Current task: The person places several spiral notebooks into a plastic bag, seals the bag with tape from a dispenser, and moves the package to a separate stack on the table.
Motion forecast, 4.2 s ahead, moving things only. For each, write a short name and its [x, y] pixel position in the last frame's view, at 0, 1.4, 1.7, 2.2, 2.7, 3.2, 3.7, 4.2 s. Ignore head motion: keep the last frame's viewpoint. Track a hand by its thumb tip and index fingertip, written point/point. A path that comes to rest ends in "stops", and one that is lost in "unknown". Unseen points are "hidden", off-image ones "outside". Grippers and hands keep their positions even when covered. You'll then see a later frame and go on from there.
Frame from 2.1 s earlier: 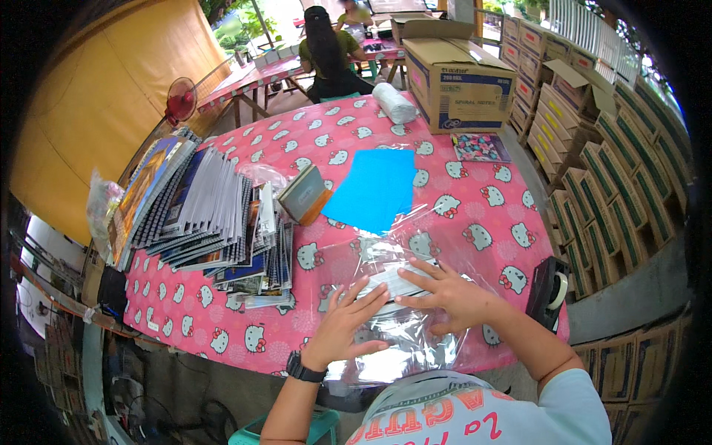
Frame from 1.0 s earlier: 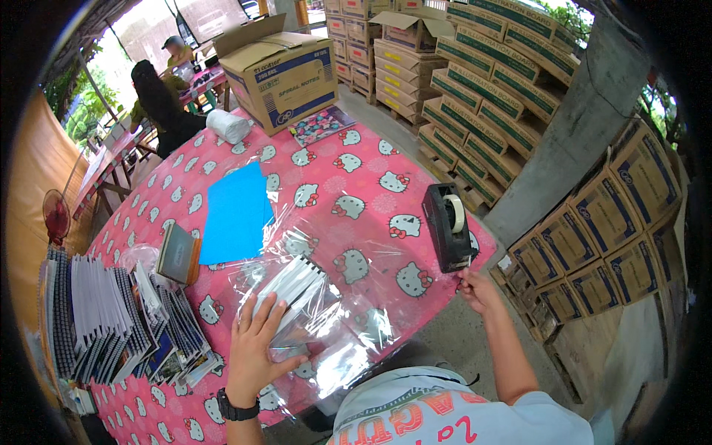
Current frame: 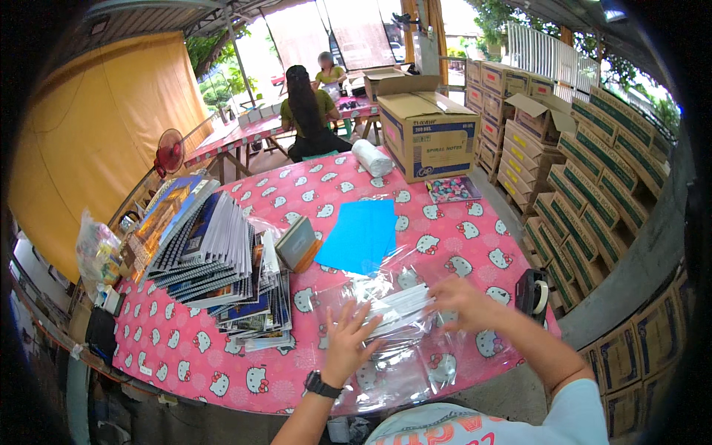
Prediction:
bundle of spiral notebooks in clear plastic: [396, 313] [400, 328] [395, 321] [392, 317] [389, 320] [393, 321] [401, 318] [403, 317]
left hand: [382, 342]/[380, 315] [399, 362]/[392, 315] [384, 337]/[390, 317] [380, 318]/[371, 305] [360, 312]/[358, 310] [362, 307]/[362, 310] [372, 308]/[370, 307] [381, 310]/[374, 310]
right hand: [439, 321]/[433, 311] [425, 340]/[404, 319] [416, 323]/[405, 313] [395, 307]/[401, 294] [499, 278]/[499, 280] [541, 334]/[538, 338] [479, 313]/[476, 320] [394, 306]/[401, 285]

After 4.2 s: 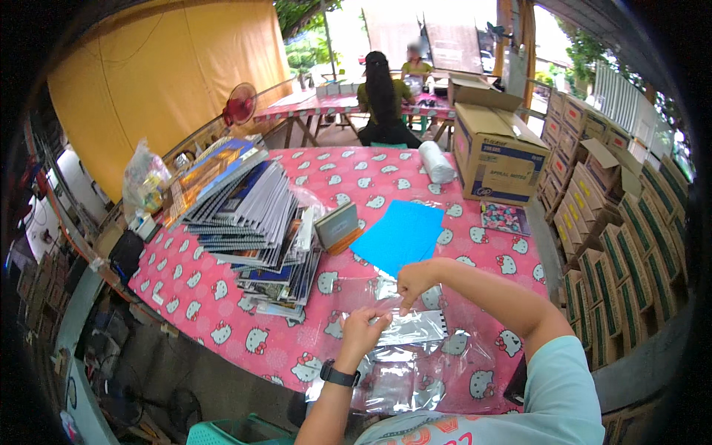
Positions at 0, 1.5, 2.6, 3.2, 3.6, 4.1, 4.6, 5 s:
bundle of spiral notebooks in clear plastic: [408, 330] [437, 342] [433, 341] [433, 338] [438, 343] [429, 345] [426, 351] [426, 352]
left hand: [389, 317]/[383, 314] [411, 309]/[411, 300] [432, 314]/[442, 307] [433, 294]/[435, 283] [424, 374]/[425, 354] [415, 389]/[413, 346] [396, 399]/[396, 357] [408, 405]/[430, 362]
right hand: [404, 317]/[418, 298] [476, 328]/[473, 314] [489, 348]/[487, 327] [502, 316]/[483, 317] [457, 370]/[449, 343] [452, 383]/[436, 355] [456, 396]/[433, 367] [454, 401]/[426, 372]

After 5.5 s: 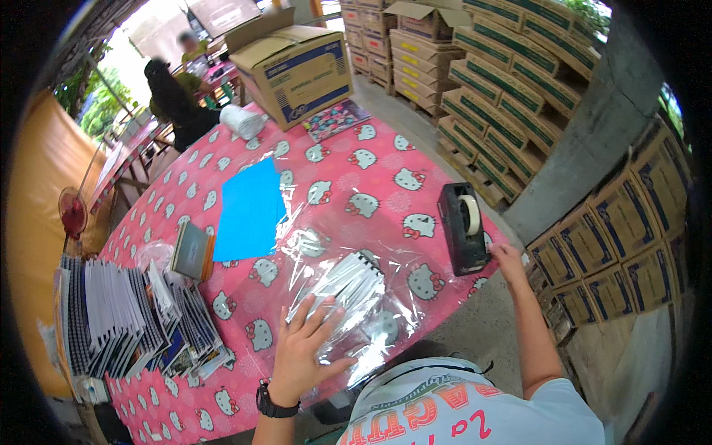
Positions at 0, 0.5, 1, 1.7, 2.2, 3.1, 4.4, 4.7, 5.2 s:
bundle of spiral notebooks in clear plastic: [347, 294] [344, 295] [340, 298] [335, 298] [335, 297] [336, 303] [327, 294] [327, 283] [339, 311]
left hand: [353, 361]/[343, 313] [350, 359]/[344, 312] [355, 358]/[345, 308] [360, 324]/[355, 303] [311, 290]/[309, 282] [309, 306]/[286, 284] [321, 290]/[307, 281] [311, 273]/[304, 272] [362, 349]/[322, 328]
right hand: [489, 246]/[487, 248] [486, 266]/[486, 268] [359, 255]/[366, 258] [337, 232]/[341, 220] [350, 278]/[337, 253] [304, 280]/[295, 273] [335, 287]/[329, 270] [323, 269]/[325, 257] [365, 336]/[372, 322]

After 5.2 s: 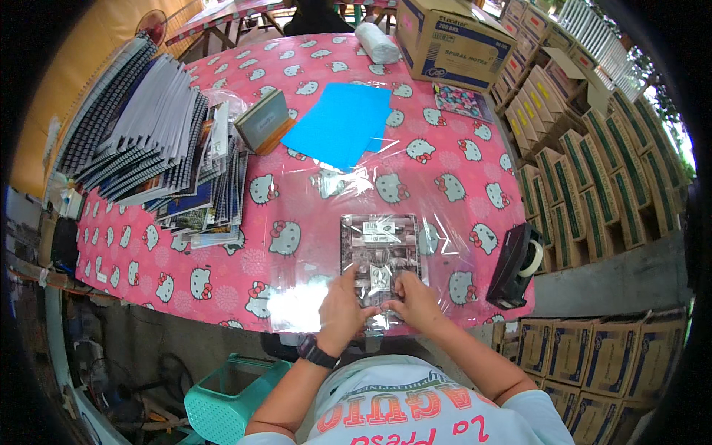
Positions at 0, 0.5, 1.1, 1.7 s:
left hand: [375, 310]/[353, 268] [378, 306]/[339, 266] [377, 306]/[338, 267] [368, 282]/[344, 265]
right hand: [387, 299]/[402, 291] [523, 284]/[521, 288] [424, 318]/[425, 320] [411, 254]/[424, 235]

